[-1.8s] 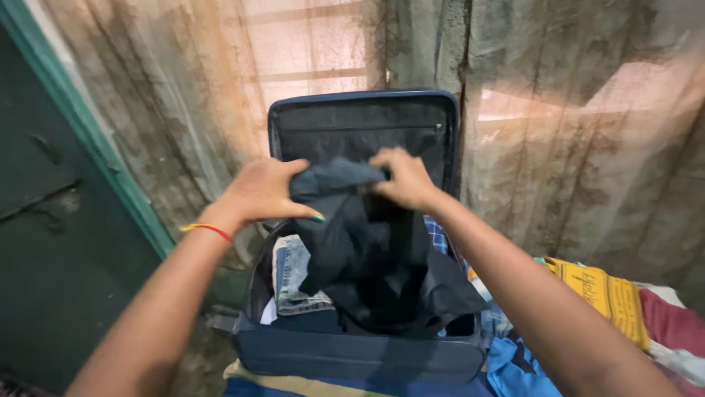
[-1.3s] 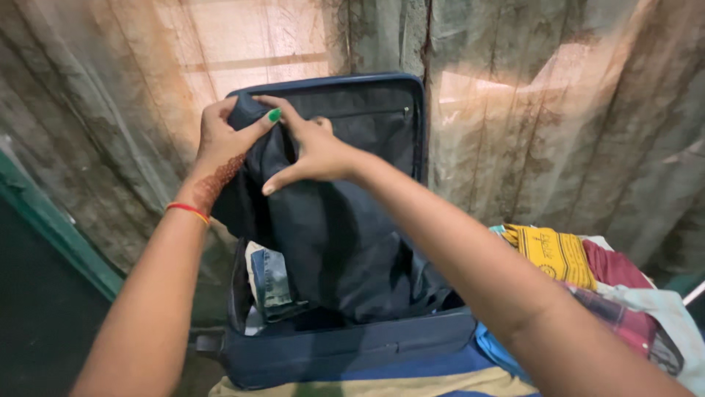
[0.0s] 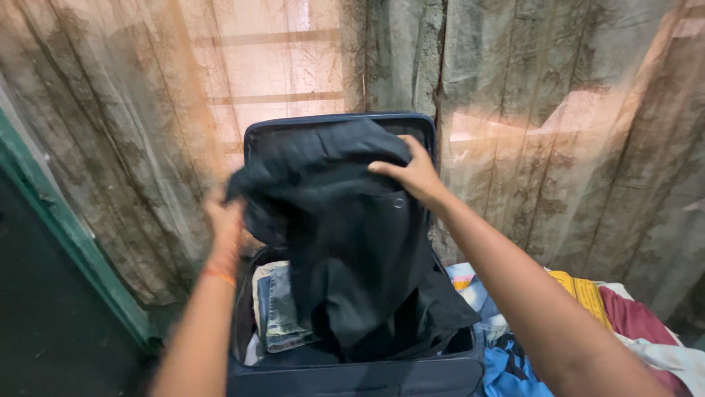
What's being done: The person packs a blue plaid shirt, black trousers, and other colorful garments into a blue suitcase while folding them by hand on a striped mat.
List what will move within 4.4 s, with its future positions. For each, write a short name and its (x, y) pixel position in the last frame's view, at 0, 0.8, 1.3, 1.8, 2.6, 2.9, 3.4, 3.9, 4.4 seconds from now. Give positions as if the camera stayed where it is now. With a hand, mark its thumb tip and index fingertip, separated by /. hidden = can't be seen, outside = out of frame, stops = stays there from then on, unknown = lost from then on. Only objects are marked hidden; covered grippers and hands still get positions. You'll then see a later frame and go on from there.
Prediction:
dark navy-black trousers: (347, 232) (322, 220) (338, 263) (334, 270) (313, 263) (306, 235) (347, 223) (335, 206) (339, 238)
left hand: (243, 197)/(235, 184) (214, 135)/(243, 137) (312, 211)/(296, 176) (328, 237)/(323, 210) (244, 191)/(259, 183) (230, 130)/(255, 120) (283, 151)/(303, 158) (293, 159)/(311, 161) (309, 207)/(319, 206)
right hand: (377, 161)/(388, 145) (358, 126)/(355, 125) (317, 175)/(315, 159) (330, 204)/(318, 197) (350, 206)/(344, 182) (323, 234)/(319, 207) (334, 135)/(353, 128) (364, 73)/(353, 92) (399, 146)/(381, 150)

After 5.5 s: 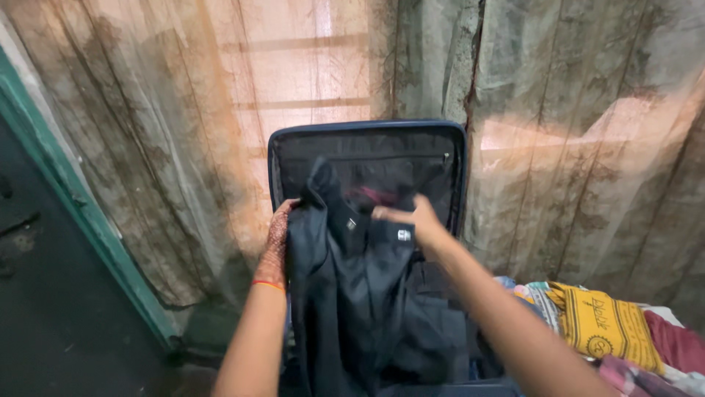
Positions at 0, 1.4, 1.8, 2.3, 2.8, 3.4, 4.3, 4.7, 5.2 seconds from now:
dark navy-black trousers: (352, 292) (353, 161) (362, 180) (351, 213) (350, 237) (384, 261) (360, 222) (292, 167) (334, 226)
left hand: (289, 192)/(302, 194) (239, 31)/(233, 19) (276, 74)/(275, 67) (300, 103)/(302, 97) (327, 169)/(336, 165) (353, 157)/(355, 155) (339, 212)/(322, 204) (272, 117)/(286, 110) (285, 131)/(308, 130)
right hand: (385, 213)/(391, 202) (462, 14)/(441, 17) (384, 25)/(375, 31) (394, 109)/(363, 139) (345, 153)/(332, 166) (390, 174)/(381, 182) (371, 148)/(398, 114) (319, 272)/(308, 250) (317, 138)/(318, 132)

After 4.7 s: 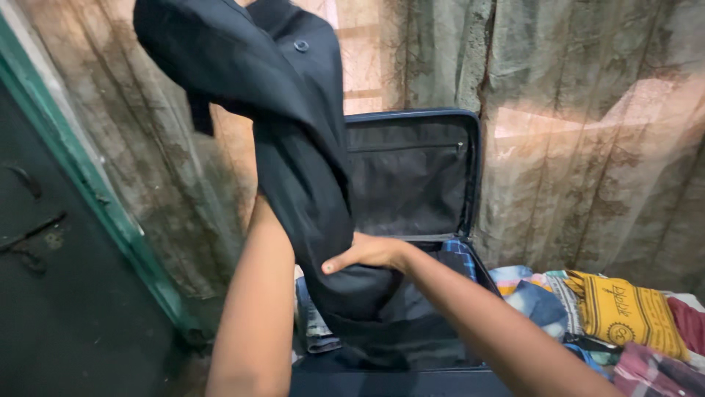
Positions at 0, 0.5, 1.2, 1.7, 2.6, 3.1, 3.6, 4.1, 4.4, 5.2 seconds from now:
dark navy-black trousers: (303, 165) (346, 224) (370, 242) (392, 223) (432, 243) (413, 242) (390, 214) (391, 283) (396, 286) (388, 278)
left hand: (282, 116)/(295, 108) (295, 129)/(318, 127) (349, 119)/(332, 150) (330, 108)/(319, 142) (398, 186)/(375, 195) (398, 210)/(388, 184) (380, 239)/(365, 220) (362, 268)/(373, 278) (354, 273)/(349, 282) (389, 279)/(381, 255)
right hand: (331, 270)/(319, 247) (327, 136)/(329, 129) (403, 152)/(397, 158) (421, 109)/(429, 106) (455, 163)/(471, 132) (419, 206)/(418, 199) (407, 240)/(408, 225) (418, 274)/(414, 283) (431, 283)/(440, 289) (391, 279)/(388, 259)

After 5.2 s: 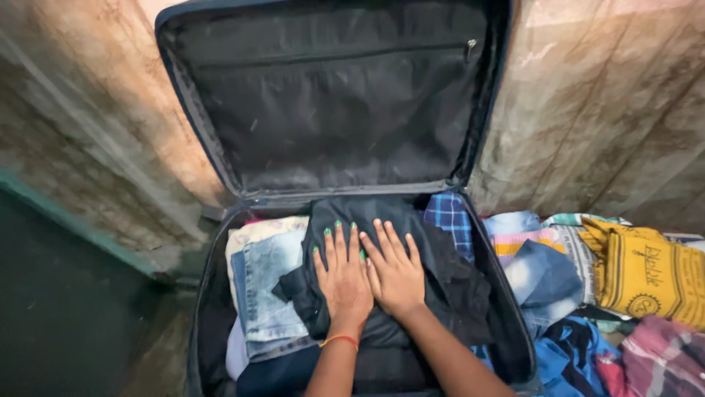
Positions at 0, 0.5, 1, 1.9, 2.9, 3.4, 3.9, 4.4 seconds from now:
dark navy-black trousers: (363, 259) (366, 280) (338, 286) (320, 301) (277, 297) (287, 285) (277, 297) (288, 304)
left hand: (366, 258)/(353, 225) (351, 276)/(302, 261) (285, 246)/(292, 246) (264, 272)/(247, 276) (232, 262)/(233, 269) (242, 245)/(232, 245) (292, 246)/(282, 224) (274, 242)/(259, 223)
right hand: (368, 261)/(364, 232) (384, 271)/(441, 248) (371, 257)/(405, 242) (392, 235)/(409, 213) (282, 272)/(332, 215) (318, 238)/(338, 230) (288, 256)/(287, 227) (291, 250)/(288, 222)

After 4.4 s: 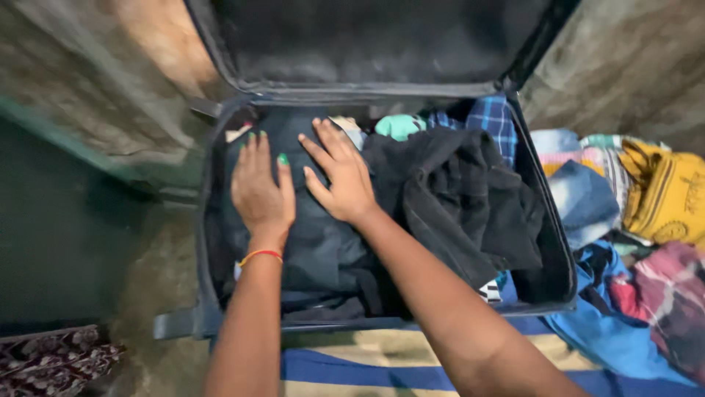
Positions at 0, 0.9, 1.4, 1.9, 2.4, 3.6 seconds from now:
charcoal black folded garment: (457, 204) (457, 204) (453, 232) (445, 229) (447, 235) (448, 250)
left hand: (283, 160)/(262, 135) (285, 177)/(271, 154) (494, 234)/(460, 199) (437, 229)/(389, 222) (471, 248)/(445, 207) (448, 240)/(429, 205)
right hand: (306, 171)/(301, 135) (344, 209)/(351, 161) (524, 212)/(536, 204) (492, 234)/(555, 183) (490, 221)/(510, 206) (463, 222)/(473, 180)

